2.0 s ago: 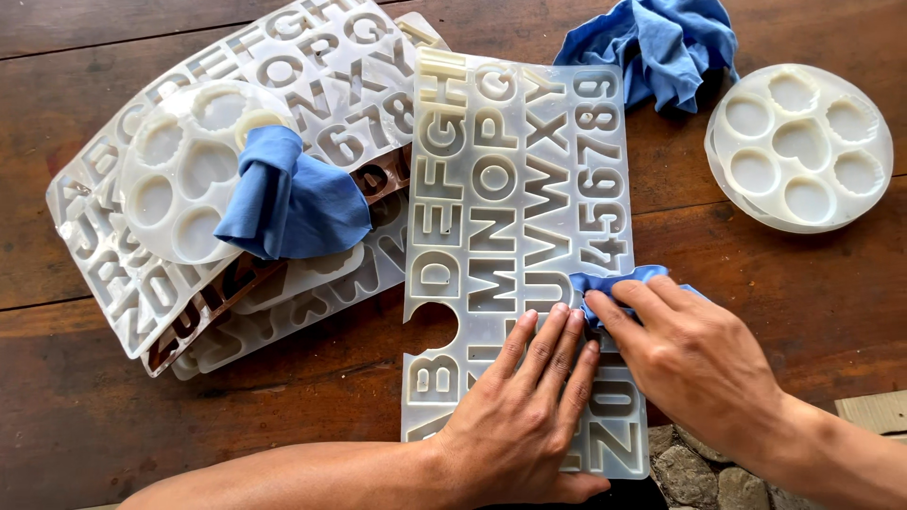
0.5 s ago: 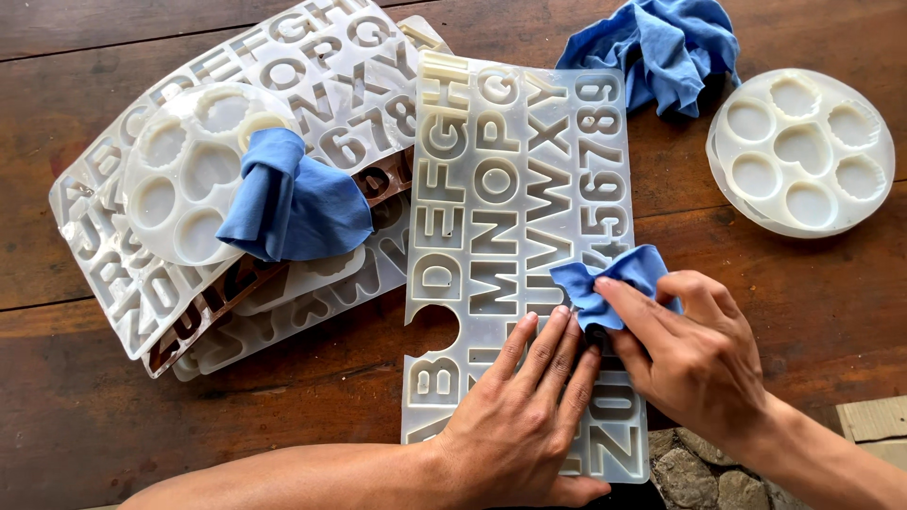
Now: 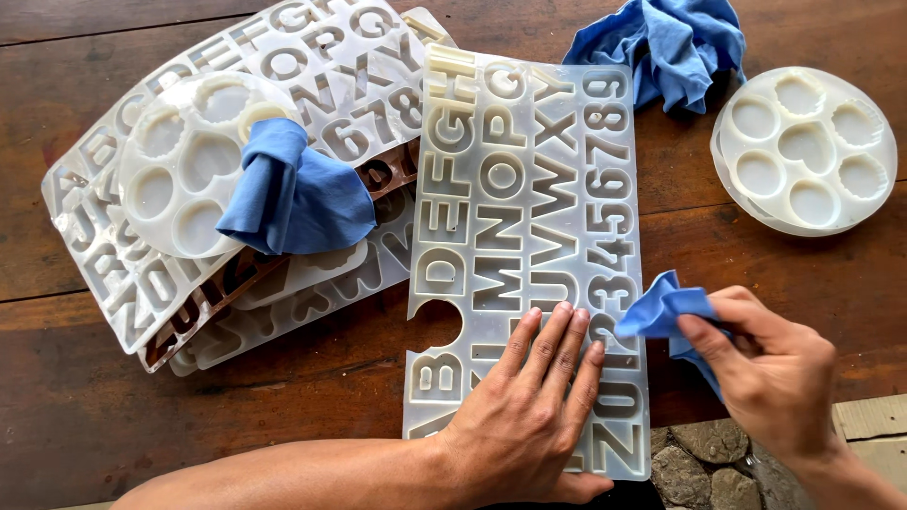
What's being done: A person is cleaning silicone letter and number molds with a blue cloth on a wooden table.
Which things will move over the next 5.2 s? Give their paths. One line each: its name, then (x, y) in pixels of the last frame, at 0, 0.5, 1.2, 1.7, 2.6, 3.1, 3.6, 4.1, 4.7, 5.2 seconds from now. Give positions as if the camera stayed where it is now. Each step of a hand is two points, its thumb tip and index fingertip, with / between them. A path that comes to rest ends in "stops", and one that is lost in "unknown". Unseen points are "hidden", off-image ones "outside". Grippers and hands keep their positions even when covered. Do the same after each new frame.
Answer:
small blue cleaning cloth: (670, 315) (649, 346) (623, 333) (711, 443) (630, 323) (653, 328) (667, 384) (659, 328) hidden hidden
left hand: (612, 493)/(597, 346) (616, 490)/(587, 361) (616, 494)/(590, 357) (613, 492)/(590, 359) (620, 492)/(587, 353) (614, 497)/(588, 360) (614, 489)/(592, 357) (625, 489)/(589, 366) (634, 501)/(611, 342) (623, 435)/(609, 344)
right hand: (682, 327)/(679, 311) (635, 362)/(637, 320) (615, 356)/(605, 317) (705, 425)/(676, 413) (615, 363)/(577, 309) (635, 352)/(627, 313) (612, 353)/(629, 332) (615, 347)/(618, 312) (637, 336)/(624, 292) (634, 334)/(627, 291)

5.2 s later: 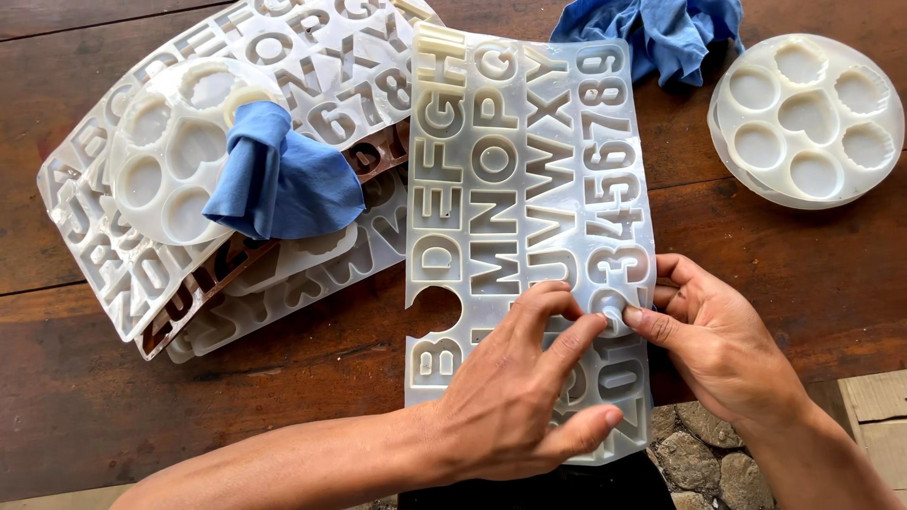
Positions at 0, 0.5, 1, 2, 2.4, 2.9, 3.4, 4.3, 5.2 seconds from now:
small blue cleaning cloth: hidden (648, 388) (651, 313) (678, 341) (632, 298) (638, 332) (627, 318) (705, 328) (668, 333)
left hand: (616, 411)/(602, 321) (607, 324)/(598, 318) (598, 329)/(594, 319) (593, 349)/(592, 328) (592, 389)/(584, 322) (590, 402)/(584, 327) (592, 410)/(584, 325) (599, 406)/(575, 325) (608, 427)/(574, 322)
right hand: (631, 313)/(625, 270) (625, 313)/(622, 271) (621, 314)/(621, 273) (665, 307)/(668, 266) (601, 328)/(604, 299) (619, 379)/(633, 324) (599, 367)/(613, 303) (782, 304)/(802, 295) (622, 372)/(640, 315)

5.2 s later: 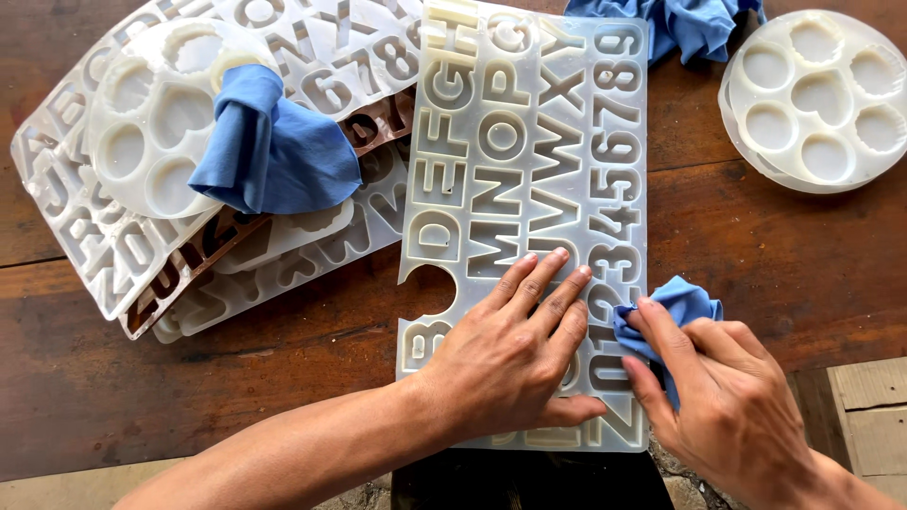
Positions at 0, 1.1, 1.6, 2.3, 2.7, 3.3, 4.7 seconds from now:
small blue cleaning cloth: (673, 315) (653, 302) (605, 329) (634, 293) (640, 300) (711, 317) (614, 282)
left hand: (609, 409)/(576, 303) (605, 413)/(582, 298) (603, 414)/(570, 311) (603, 417)/(568, 310) (603, 419)/(569, 309) (604, 420)/(557, 322) (606, 408)/(569, 307)
right hand: (624, 354)/(645, 296) (600, 391)/(628, 281) (594, 328)/(586, 295) (609, 336)/(605, 288) (602, 342)/(597, 289) (732, 269)/(747, 225) (618, 327)/(598, 293)

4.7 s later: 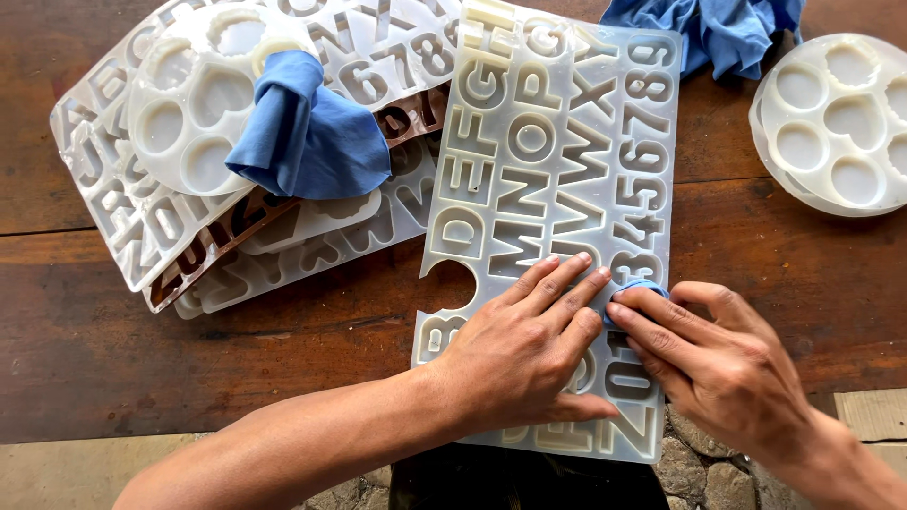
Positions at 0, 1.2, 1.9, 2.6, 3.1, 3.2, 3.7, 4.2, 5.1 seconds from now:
translucent silicone alphabet mold with a round notch: (550, 228) (550, 229) (546, 230) (549, 228) (551, 228) (554, 226) (553, 233) (588, 232) (601, 188)
small blue cleaning cloth: (633, 295) (660, 303) (668, 403) (687, 363) (675, 394) (682, 381) (693, 348) (729, 309) (733, 263)
left hand: (619, 420)/(587, 316) (618, 421)/(585, 319) (614, 422)/(582, 314) (619, 421)/(594, 308) (618, 424)/(601, 294) (618, 426)/(601, 295) (495, 218)/(441, 192) (466, 187)/(418, 122) (512, 266)/(535, 204)
right hand: (634, 340)/(617, 305) (652, 340)/(631, 299) (644, 344)/(649, 324) (678, 290)/(677, 275) (654, 336)/(652, 327) (665, 343)/(652, 342) (646, 356)/(681, 308) (706, 312)/(694, 260) (701, 225)/(740, 173)

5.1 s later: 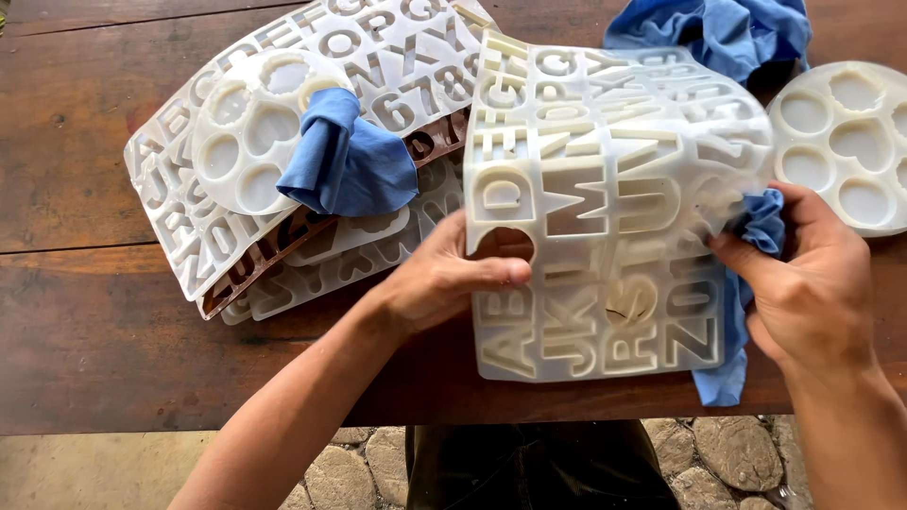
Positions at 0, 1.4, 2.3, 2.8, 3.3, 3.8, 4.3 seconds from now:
small blue cleaning cloth: (744, 276) (612, 268) (652, 272) (655, 283) (673, 281) (631, 266) (640, 289)
left hand: (529, 275)/(551, 220) (555, 274)/(552, 221) (547, 277)/(549, 218) (539, 274)/(545, 205) (545, 280)/(532, 189) (547, 276)/(528, 180) (541, 277)/(526, 181)
right hand: (711, 240)/(748, 191) (579, 370)/(627, 253) (625, 319)/(662, 251) (626, 315)/(655, 253) (638, 305)/(660, 252) (650, 272)/(644, 240) (589, 399)/(628, 276)

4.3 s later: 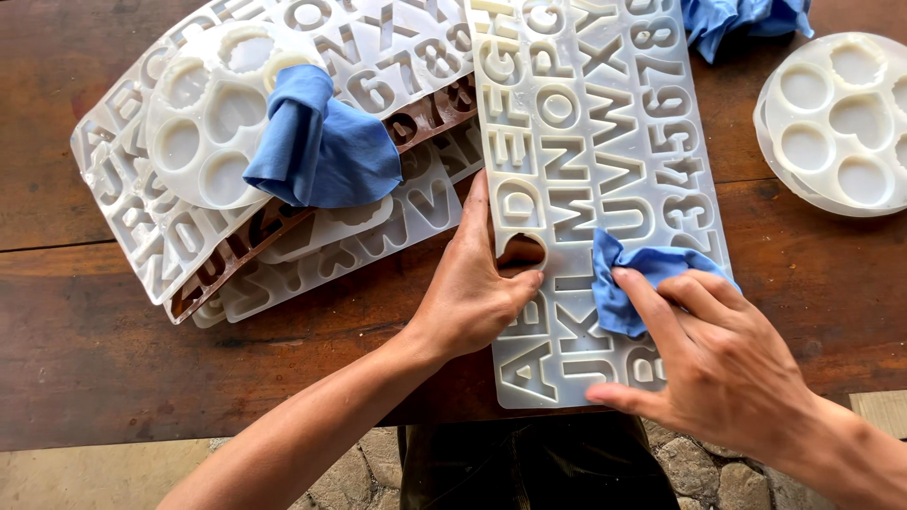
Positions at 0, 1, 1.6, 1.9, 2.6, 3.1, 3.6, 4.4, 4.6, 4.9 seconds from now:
translucent silicone alphabet mold with a round notch: (601, 188) (602, 191) (605, 197) (605, 201) (605, 194) (611, 197) (609, 196) (609, 197) (613, 201) (613, 214)
small blue cleaning cloth: (638, 280) (624, 290) (630, 295) (633, 303) (674, 254) (654, 303) (664, 302) (656, 295) (668, 298) (712, 317)
left hand: (534, 270)/(518, 168) (599, 369)/(567, 258) (595, 368)/(570, 257) (591, 367)/(567, 257) (593, 367)/(568, 258) (596, 370)/(572, 261) stops
right hand: (586, 395)/(626, 268) (601, 367)/(617, 265) (595, 357)/(620, 257) (613, 338)/(622, 308) (655, 269)/(669, 237) (636, 345)/(654, 277) (642, 358)/(663, 270) (630, 344)/(655, 267) (654, 328)/(665, 264) (676, 322)/(660, 266)

